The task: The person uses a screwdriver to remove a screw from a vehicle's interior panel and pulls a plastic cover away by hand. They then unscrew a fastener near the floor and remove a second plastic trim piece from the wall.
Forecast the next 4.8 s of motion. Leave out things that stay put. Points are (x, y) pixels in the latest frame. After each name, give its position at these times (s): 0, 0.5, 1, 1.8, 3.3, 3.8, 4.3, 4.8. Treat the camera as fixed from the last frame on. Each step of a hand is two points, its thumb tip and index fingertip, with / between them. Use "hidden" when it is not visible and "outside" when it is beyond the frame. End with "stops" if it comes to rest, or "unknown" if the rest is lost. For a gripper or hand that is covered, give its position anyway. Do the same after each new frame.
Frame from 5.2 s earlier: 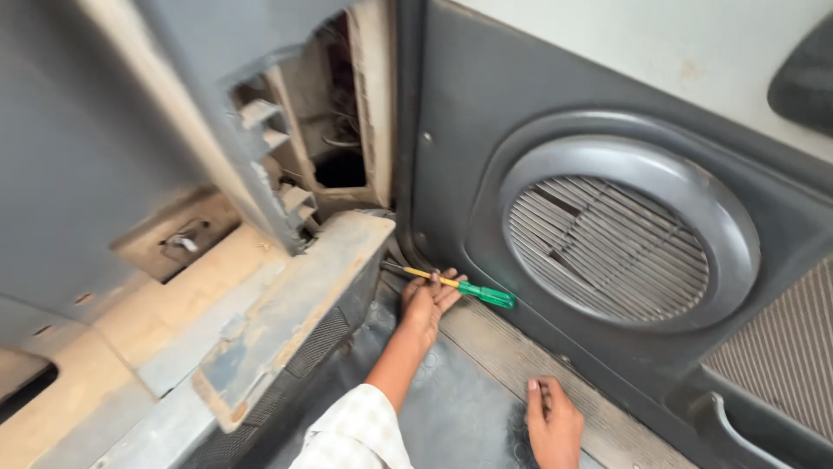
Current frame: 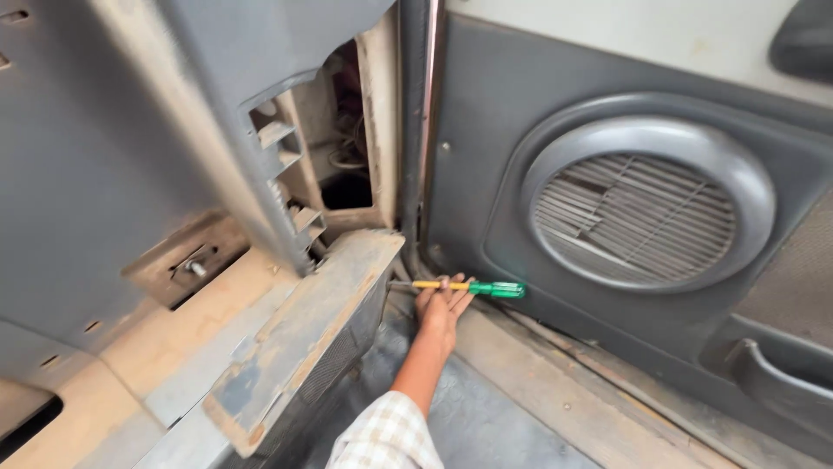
green and yellow screwdriver: (462, 287) (470, 284) (469, 291) (470, 287) (478, 289) (476, 296) (472, 287) (467, 288)
grey vehicle door with speaker grille: (634, 219) (634, 219) (634, 219) (634, 219) (622, 212) (618, 199) (593, 192) (569, 194)
left hand: (452, 275)/(456, 276) (452, 275)/(458, 277) (451, 275)/(461, 277) (458, 272)/(467, 281) (460, 275)/(474, 276) (445, 282)/(459, 280) (444, 275)/(453, 273) (439, 274)/(455, 271)

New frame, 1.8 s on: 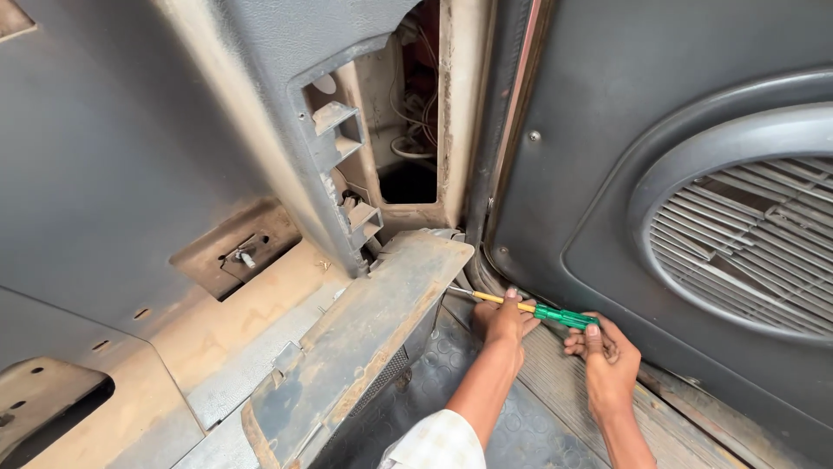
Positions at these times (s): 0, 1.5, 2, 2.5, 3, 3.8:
green and yellow screwdriver: (527, 309) (538, 313) (536, 322) (531, 310) (526, 312) (537, 324)
grey vehicle door with speaker grille: (755, 245) (747, 238) (741, 220) (704, 209) (673, 210) (737, 194)
left hand: (514, 290)/(523, 300) (517, 294)/(533, 296) (499, 302)/(515, 301) (498, 294)/(509, 292) (492, 293)/(512, 290) (495, 307)/(512, 306)
right hand: (590, 323)/(580, 314) (591, 322)/(588, 310) (578, 331)/(571, 338) (556, 330)/(569, 310) (532, 324)/(547, 303) (553, 342)/(558, 326)

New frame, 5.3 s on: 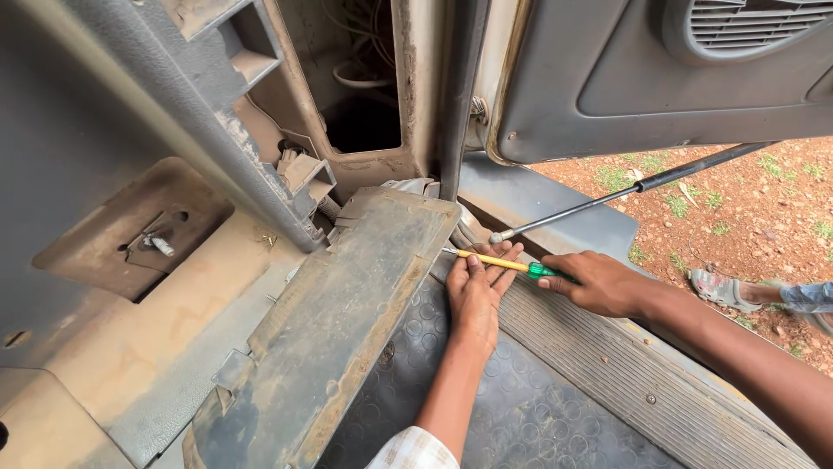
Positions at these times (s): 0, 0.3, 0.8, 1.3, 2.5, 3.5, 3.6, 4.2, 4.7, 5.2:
green and yellow screwdriver: (521, 267) (523, 265) (524, 257) (531, 253) (517, 262) (517, 263) (516, 270) (519, 268) (521, 258) (521, 257)
left hand: (473, 251)/(492, 250) (473, 248)/(492, 246) (473, 243)/(492, 238) (482, 235)/(491, 238) (481, 244)/(502, 242) (497, 249)/(509, 245) (495, 251)/(509, 251) (488, 249)/(506, 248) (487, 246)/(505, 241) (486, 241)/(502, 244)
right hand: (541, 284)/(545, 263) (541, 283)/(546, 263) (542, 275)/(546, 257) (551, 256)/(552, 264) (545, 269)/(547, 280) (555, 282)/(558, 262) (549, 292)/(556, 270) (539, 289)/(550, 271) (545, 275)/(553, 257) (542, 268)/(551, 275)

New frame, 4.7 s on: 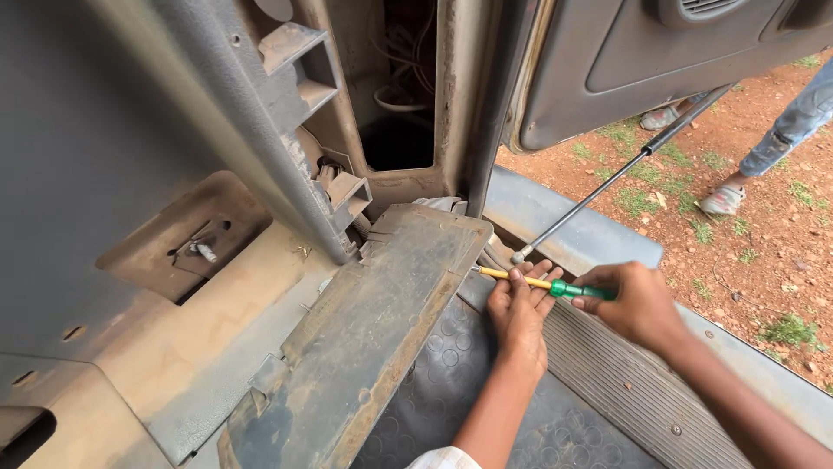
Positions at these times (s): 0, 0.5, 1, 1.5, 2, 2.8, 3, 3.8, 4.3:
left hand: (512, 271)/(531, 267) (512, 266)/(527, 270) (506, 269)/(522, 270) (495, 274)/(512, 271) (491, 263)/(510, 270) (493, 263)/(511, 264) (494, 258)/(515, 262) (496, 262)/(511, 266) (493, 265)/(509, 263)
right hand: (571, 303)/(578, 285) (567, 296)/(575, 303) (561, 286)/(568, 314) (543, 296)/(548, 296) (544, 293)/(555, 289) (559, 289)/(564, 287) (565, 289)/(575, 280) (575, 297)/(574, 301) (559, 305)/(569, 299)

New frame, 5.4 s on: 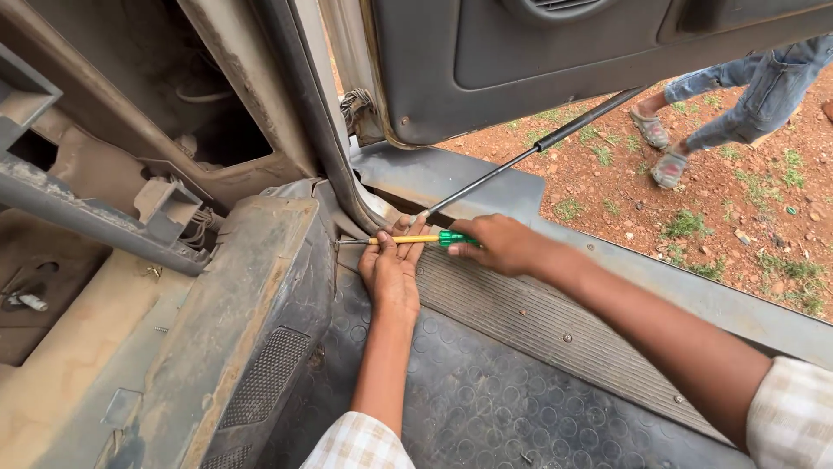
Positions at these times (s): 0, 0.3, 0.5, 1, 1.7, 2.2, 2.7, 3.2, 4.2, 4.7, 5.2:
right hand: (453, 248)/(456, 237) (453, 233)/(453, 225) (448, 238)/(461, 226) (452, 237)/(456, 224) (447, 241)/(457, 236) (455, 237)/(460, 225) (448, 226)/(459, 214) (460, 227)/(467, 237) (480, 209)/(484, 227) (483, 223)/(479, 209) (494, 213)/(489, 228)

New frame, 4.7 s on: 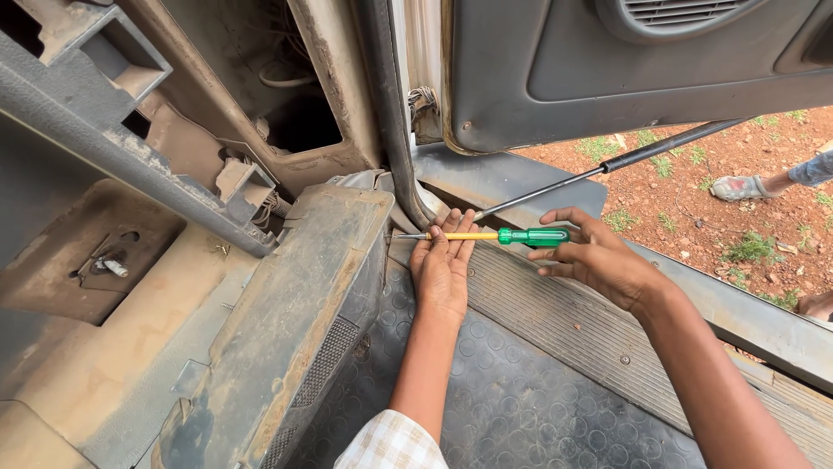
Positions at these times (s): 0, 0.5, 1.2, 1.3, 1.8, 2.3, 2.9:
green and yellow screwdriver: (485, 236) (489, 239) (496, 243) (500, 244) (662, 324) (678, 433) (666, 422)
dusty grey plastic cover flap: (286, 320) (286, 320) (286, 320) (286, 320) (286, 320) (286, 320) (131, 335)
small dark screw: (393, 236) (395, 236) (398, 237) (405, 239) (470, 408) outside outside
left hand: (437, 226)/(451, 218) (437, 226)/(449, 223) (392, 234)/(409, 219) (396, 234)/(411, 222) (495, 316)/(494, 318) outside (202, 440)/(228, 379)
right hand: (548, 241)/(542, 224) (558, 231)/(549, 245) (555, 237)/(552, 243) (560, 239)/(555, 245) (749, 359)/(733, 355) outside outside/(676, 466)

